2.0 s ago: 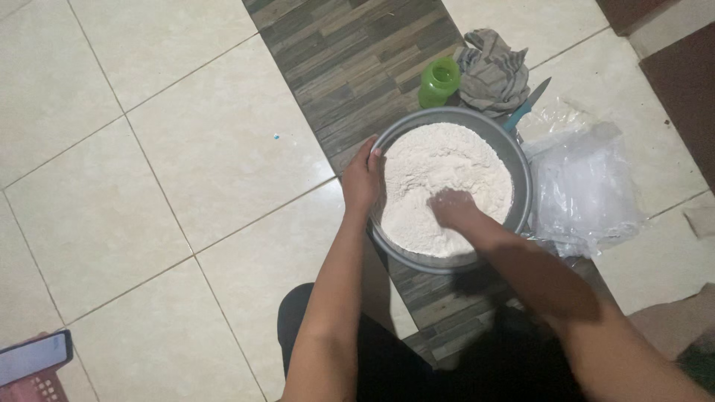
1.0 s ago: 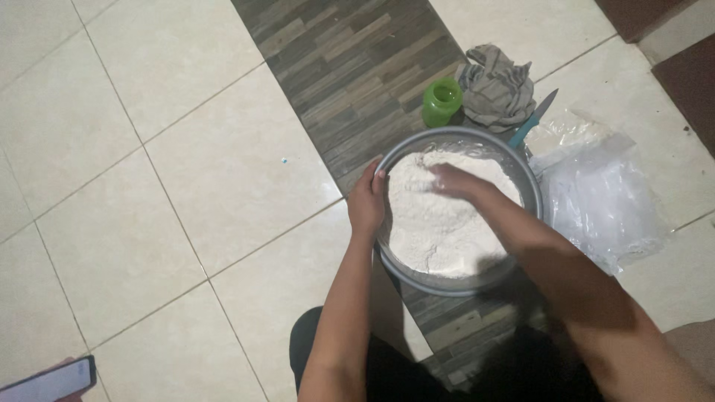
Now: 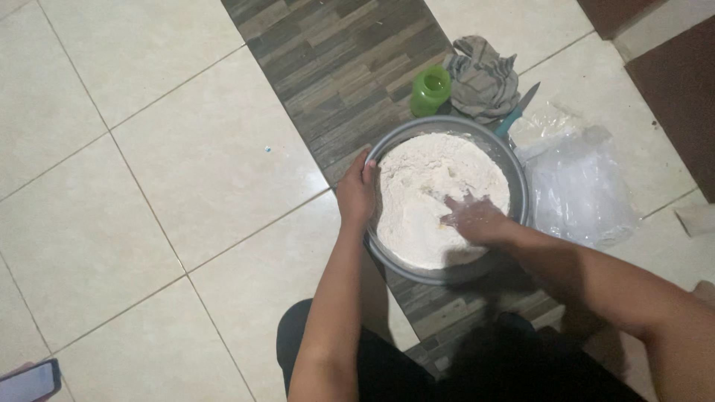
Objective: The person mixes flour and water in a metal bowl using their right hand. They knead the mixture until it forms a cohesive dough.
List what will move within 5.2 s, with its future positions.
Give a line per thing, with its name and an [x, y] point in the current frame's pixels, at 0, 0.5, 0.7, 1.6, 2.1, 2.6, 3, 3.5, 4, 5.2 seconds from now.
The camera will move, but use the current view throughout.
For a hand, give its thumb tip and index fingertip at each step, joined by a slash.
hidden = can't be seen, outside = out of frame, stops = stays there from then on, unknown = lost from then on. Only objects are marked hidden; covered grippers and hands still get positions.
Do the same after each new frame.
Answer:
left hand: [371, 161]/[367, 149] [371, 162]/[366, 150] [372, 160]/[368, 149] [374, 162]/[369, 150] [373, 161]/[367, 147] [370, 163]/[366, 150] [371, 170]/[364, 158] [356, 181]/[348, 172] [359, 170]/[361, 162] [356, 176]/[358, 168]
right hand: [462, 224]/[447, 222] [417, 207]/[426, 195] [396, 223]/[385, 204] [410, 192]/[417, 189] [423, 157]/[424, 146] [428, 251]/[413, 231] [414, 193]/[414, 188] [450, 177]/[461, 148] [417, 218]/[408, 196] [440, 150]/[437, 145]

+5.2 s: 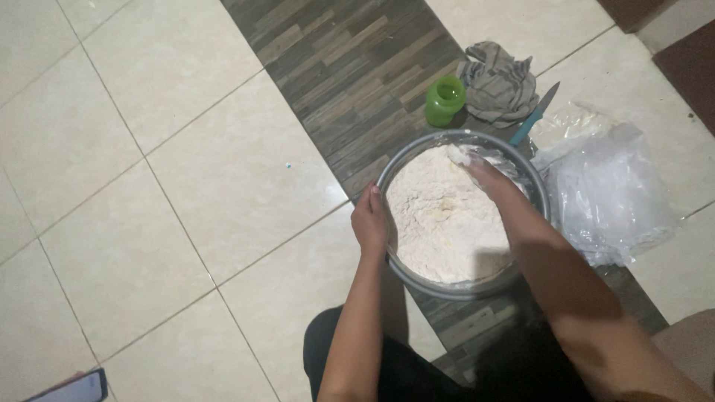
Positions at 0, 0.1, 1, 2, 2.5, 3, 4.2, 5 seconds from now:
right hand: [458, 157]/[455, 152] [443, 160]/[444, 155] [457, 240]/[444, 216] [407, 230]/[410, 224] [444, 238]/[429, 219] [427, 236]/[432, 203] [422, 222]/[442, 219] [434, 247]/[428, 217]

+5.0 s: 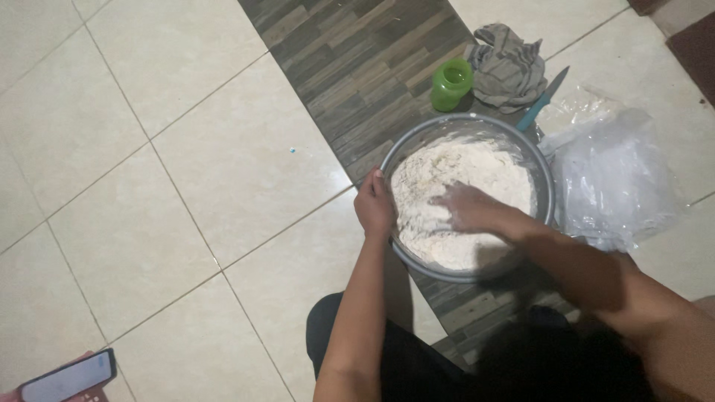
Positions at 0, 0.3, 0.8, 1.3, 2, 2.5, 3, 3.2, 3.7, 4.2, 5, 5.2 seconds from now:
left hand: [377, 173]/[377, 169] [377, 171]/[377, 165] [376, 185]/[374, 182] [385, 226]/[369, 221] [392, 168]/[388, 154] stops
right hand: [437, 230]/[432, 201] [472, 243]/[467, 236] [444, 185]/[443, 176] [458, 217]/[461, 190] [425, 169]/[432, 150] [465, 255]/[465, 233] [441, 192]/[455, 190] [453, 206]/[461, 185] [413, 220]/[413, 203] [496, 238]/[484, 229] [453, 236]/[451, 221] [424, 233]/[416, 226]

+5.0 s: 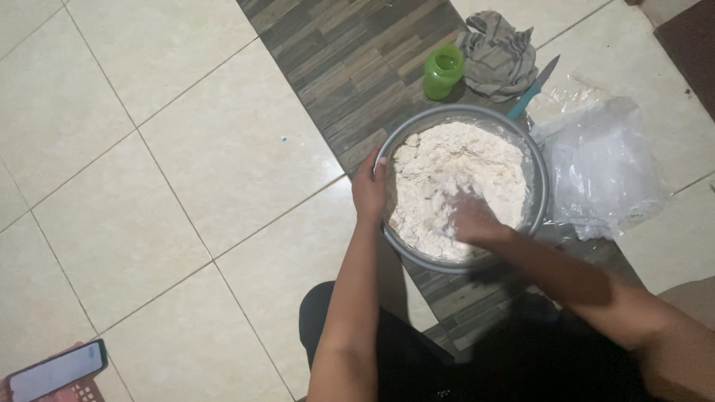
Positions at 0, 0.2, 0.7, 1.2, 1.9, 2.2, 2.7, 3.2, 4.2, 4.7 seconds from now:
left hand: [382, 159]/[376, 145] [383, 159]/[377, 144] [382, 160]/[377, 147] [381, 157]/[376, 142] [382, 160]/[375, 148] [380, 157]/[374, 146] [382, 160]/[376, 145] [378, 186]/[368, 174] [369, 173]/[364, 160] [372, 172]/[368, 159]
right hand: [442, 225]/[440, 211] [414, 222]/[407, 215] [469, 225]/[457, 202] [453, 171]/[456, 169] [430, 166]/[431, 136] [403, 191]/[404, 171] [463, 202]/[444, 193] [427, 178]/[439, 173] [430, 185]/[446, 174] [450, 209]/[449, 203]

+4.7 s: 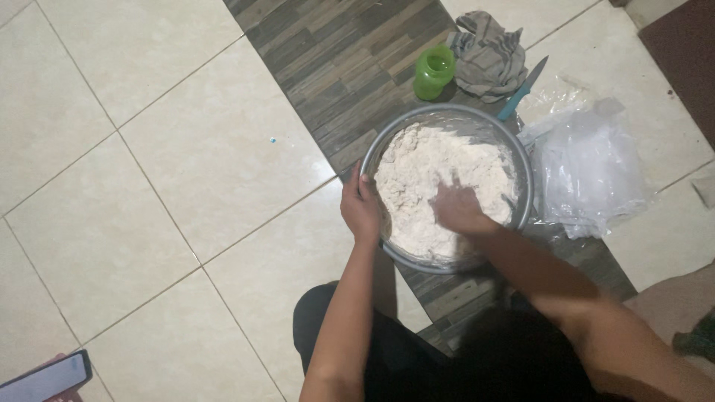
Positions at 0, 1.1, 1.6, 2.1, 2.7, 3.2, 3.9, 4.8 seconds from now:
right hand: [442, 208]/[440, 203] [396, 192]/[396, 180] [443, 208]/[423, 184] [434, 197]/[448, 185] [403, 203]/[400, 179] [442, 177]/[434, 158] [409, 151]/[427, 137] [425, 177]/[455, 188]

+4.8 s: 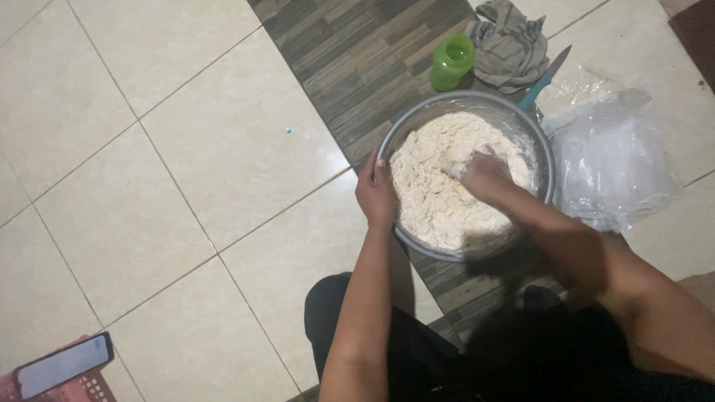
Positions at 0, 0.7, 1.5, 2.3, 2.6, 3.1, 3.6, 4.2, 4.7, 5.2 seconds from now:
gray metal mixing bowl: [465, 175] [466, 180] [467, 177] [468, 176] [467, 179] [466, 171] [467, 169] [466, 193] [472, 188] [476, 197]
pale flour dough mixture: [458, 181] [460, 183] [460, 181] [461, 179] [461, 181] [462, 176] [462, 172] [458, 191] [459, 192] [463, 198]
left hand: [380, 164]/[375, 152] [377, 167]/[374, 157] [381, 163]/[377, 155] [379, 167]/[374, 159] [383, 165]/[377, 155] [382, 167]/[376, 157] [381, 165]/[375, 162] [379, 183]/[372, 174] [391, 149]/[386, 144] [396, 167]/[393, 149]
right hand: [441, 173]/[471, 184] [419, 173]/[419, 162] [453, 164]/[460, 159] [444, 162]/[454, 167] [456, 159]/[477, 132] [470, 227]/[448, 208] [441, 179]/[457, 175] [472, 175]/[486, 137] [433, 156]/[446, 161] [493, 193]/[505, 193]

